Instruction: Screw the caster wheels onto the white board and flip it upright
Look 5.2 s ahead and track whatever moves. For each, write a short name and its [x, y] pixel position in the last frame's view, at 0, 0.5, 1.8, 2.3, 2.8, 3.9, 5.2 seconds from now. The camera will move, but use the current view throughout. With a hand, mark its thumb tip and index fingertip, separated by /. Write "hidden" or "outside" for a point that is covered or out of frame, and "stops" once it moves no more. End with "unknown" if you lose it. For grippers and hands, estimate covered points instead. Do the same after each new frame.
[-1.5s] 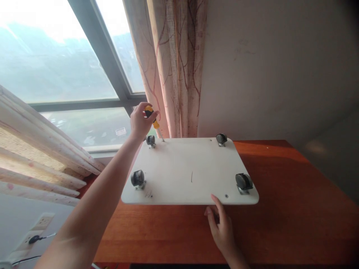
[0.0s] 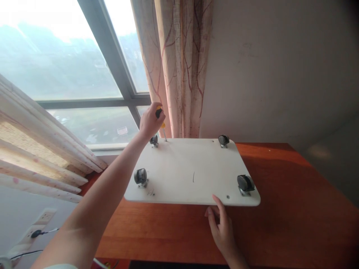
left hand: [163, 114]/[163, 107] [165, 114]/[164, 107] [157, 118]/[155, 106] [160, 114]/[161, 107] [162, 114]/[161, 108] [160, 112]/[161, 105] [165, 113]/[166, 108]

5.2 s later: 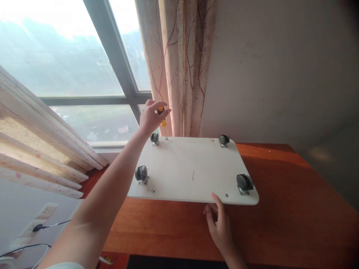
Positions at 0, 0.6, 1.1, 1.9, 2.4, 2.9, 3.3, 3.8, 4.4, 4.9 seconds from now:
left hand: [167, 111]/[167, 107] [164, 114]/[165, 100] [162, 112]/[164, 101] [163, 115]/[163, 100] [164, 114]/[163, 103] [163, 114]/[162, 106] [163, 113]/[164, 104] [164, 114]/[166, 106] [163, 113]/[162, 108] [163, 115]/[163, 109]

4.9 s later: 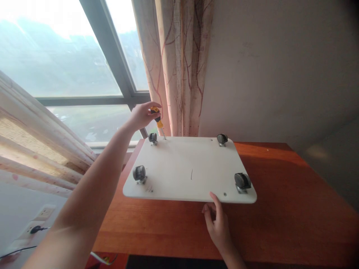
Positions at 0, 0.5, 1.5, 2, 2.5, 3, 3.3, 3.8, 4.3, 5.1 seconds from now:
yellow and black screwdriver: [158, 120] [157, 116] [254, 226] [258, 211] [253, 213] [254, 210] [254, 210] [254, 210] [254, 210] hidden
white board with caster wheels: [190, 167] [190, 167] [190, 167] [190, 167] [190, 167] [190, 167] [189, 167] [188, 168] [185, 179] [188, 181]
left hand: [161, 114]/[161, 109] [157, 111]/[157, 105] outside/[237, 268] [124, 197]/[124, 185] [113, 183]/[112, 176] [135, 158]/[136, 157] [142, 161]/[145, 160] [134, 163]/[139, 157] [117, 177]/[121, 170] [137, 173]/[140, 169]
right hand: [207, 208]/[208, 194] [207, 208]/[209, 193] [259, 222]/[249, 209] [250, 204]/[253, 205] [246, 195]/[246, 194] [249, 170]/[246, 170] [237, 164]/[234, 165] [242, 167]/[240, 166] [255, 178]/[252, 172] [244, 182]/[234, 171]

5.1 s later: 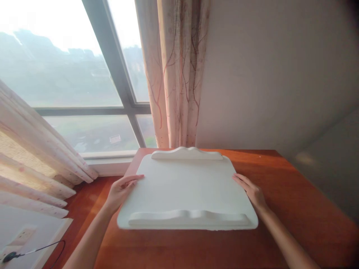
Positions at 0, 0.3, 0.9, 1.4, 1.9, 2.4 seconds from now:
yellow and black screwdriver: hidden hidden hidden hidden [253, 184] [203, 182]
left hand: [137, 182]/[140, 178] [138, 182]/[140, 177] [127, 195]/[130, 187] [130, 200]/[131, 191] stops
right hand: [241, 187]/[231, 178] [242, 187]/[232, 178] [251, 198]/[247, 193] [252, 202]/[248, 196] [253, 192]/[254, 185] [210, 192]/[205, 183]

